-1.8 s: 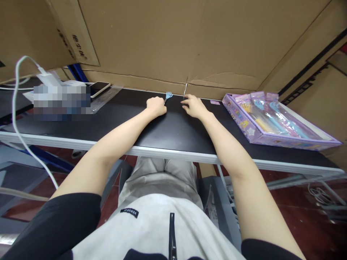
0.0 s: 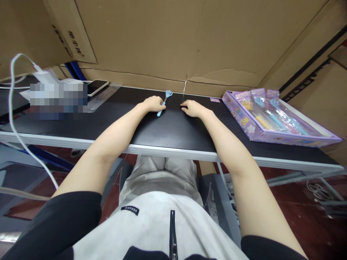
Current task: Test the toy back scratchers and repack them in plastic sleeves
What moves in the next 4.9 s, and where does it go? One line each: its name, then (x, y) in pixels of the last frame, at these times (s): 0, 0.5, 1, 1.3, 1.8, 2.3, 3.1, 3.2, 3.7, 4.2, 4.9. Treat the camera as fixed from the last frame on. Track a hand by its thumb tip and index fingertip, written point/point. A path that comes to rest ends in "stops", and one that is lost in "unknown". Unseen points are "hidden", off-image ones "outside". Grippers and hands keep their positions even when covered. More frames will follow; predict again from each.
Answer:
blue telescopic back scratcher: (164, 103) (179, 98) (176, 94) (175, 92) (179, 83) (176, 86) (179, 81) (179, 82) (175, 90) (178, 80) (178, 81)
left hand: (163, 108)/(161, 109) (172, 107)/(170, 106) (175, 99)/(171, 101) (172, 97)/(169, 98) (152, 89)/(152, 91) (169, 90)/(168, 93) (150, 84)/(146, 88) (149, 85)/(145, 89) (170, 91)/(170, 94) (159, 82)/(154, 88) (157, 77)/(150, 87)
right hand: (183, 109)/(179, 106) (186, 81)/(187, 91) (182, 81)/(185, 88) (185, 76)/(188, 87) (218, 65)/(208, 78) (194, 68)/(193, 81) (231, 65)/(220, 78) (229, 64)/(218, 79) (188, 74)/(189, 86) (211, 65)/(208, 80) (223, 67)/(216, 84)

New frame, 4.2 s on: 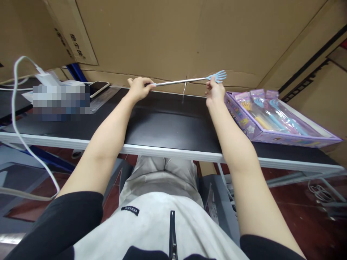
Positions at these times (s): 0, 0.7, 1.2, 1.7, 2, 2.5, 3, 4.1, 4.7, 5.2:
blue telescopic back scratcher: (178, 82) (178, 83) (173, 90) (178, 95) (179, 97) (173, 101) (181, 106) (191, 107) stops
left hand: (159, 84)/(155, 89) (157, 79)/(150, 89) (168, 93)/(167, 96) (176, 100)/(173, 103) (179, 100)/(173, 105) (173, 102)/(173, 108) (173, 112)/(173, 113) (173, 113)/(174, 113) (172, 113)/(174, 112) (165, 112)/(168, 111)
right hand: (211, 67)/(207, 81) (222, 69)/(215, 86) (186, 76)/(188, 91) (187, 75)/(190, 88) (174, 89)/(180, 94) (172, 109)/(171, 108) (182, 109)/(177, 108) (189, 110)/(190, 106) (178, 112)/(176, 110) (178, 112)/(176, 111)

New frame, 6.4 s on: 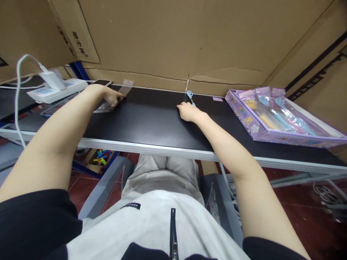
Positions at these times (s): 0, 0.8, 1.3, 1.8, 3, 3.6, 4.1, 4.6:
clear plastic sleeve: (115, 98) (132, 101) (138, 97) (140, 102) (145, 100) (143, 90) (152, 95) (149, 93)
left hand: (110, 106)/(124, 97) (140, 110)/(139, 101) (151, 102)/(143, 97) unknown
right hand: (181, 110)/(179, 109) (181, 111)/(178, 109) (181, 111)/(178, 109) (177, 110)/(166, 108) (178, 97)/(175, 95) (168, 97)/(172, 99) (174, 95)/(176, 99) (173, 90)/(174, 95)

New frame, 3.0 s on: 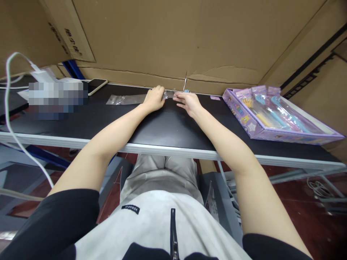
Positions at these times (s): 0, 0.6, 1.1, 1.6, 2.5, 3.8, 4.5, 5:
blue telescopic back scratcher: (190, 100) (190, 100) (190, 100) (190, 100) hidden (164, 98) (155, 96) (154, 96)
clear plastic sleeve: (143, 99) (140, 89) (149, 95) (146, 92) (133, 90) (145, 94) (148, 96) (149, 96)
left hand: (166, 99)/(165, 91) (169, 99)/(173, 93) (162, 99)/(165, 95) (161, 96)/(165, 95) (148, 96)/(151, 95) (159, 100)/(162, 99) stops
right hand: (176, 96)/(173, 94) (166, 96)/(169, 99) (171, 94)/(174, 98) (170, 89)/(171, 94) unknown

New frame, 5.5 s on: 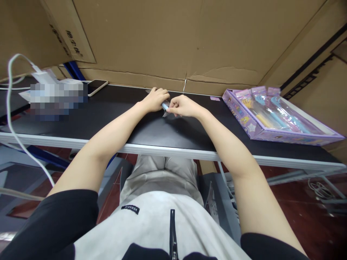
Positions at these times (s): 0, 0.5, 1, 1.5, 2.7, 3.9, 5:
blue telescopic back scratcher: (162, 104) (167, 104) (167, 105) (164, 105) (142, 98) (144, 100) (144, 102)
clear plastic sleeve: (160, 103) (166, 104) (167, 105) (166, 105) (143, 98) (146, 100) (147, 103)
small purple header card: (215, 98) (215, 98) (215, 98) (215, 98) (214, 98) (206, 102) (195, 102)
left hand: (165, 104)/(168, 101) (165, 108)/(170, 103) (161, 108)/(171, 104) (164, 105)/(167, 104) (146, 100)/(147, 98) (153, 99)/(151, 100) (169, 106)/(172, 104)
right hand: (163, 113)/(172, 112) (165, 113)/(168, 118) (165, 116)/(167, 120) (171, 110)/(174, 113) (220, 97)/(218, 97) (205, 102)/(208, 102) (192, 98)/(193, 97)

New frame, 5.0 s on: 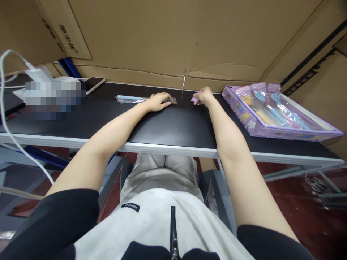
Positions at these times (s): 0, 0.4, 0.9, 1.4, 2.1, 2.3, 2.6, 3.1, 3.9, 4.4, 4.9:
small purple header card: (195, 100) (185, 95) (180, 95) (178, 101) (175, 101) (174, 101) (172, 100) (172, 96) (169, 97) (175, 95) (177, 94)
left hand: (168, 103)/(171, 102) (171, 103)/(176, 103) (173, 105)/(180, 105) (171, 104)/(174, 101) (171, 107)/(171, 101) (171, 107)/(171, 100) (172, 107)/(172, 97) (173, 105)/(172, 92) (171, 106)/(171, 93) (167, 105)/(166, 92) (164, 98)/(163, 92)
right hand: (191, 96)/(193, 95) (186, 96)/(184, 91) (179, 97)/(181, 94) (178, 102)/(178, 100) (175, 102)/(179, 100) (174, 102)/(178, 100) (170, 101)/(177, 99) (174, 97)/(175, 96) (173, 98)/(174, 97) (176, 88)/(178, 92) (178, 95)/(179, 93)

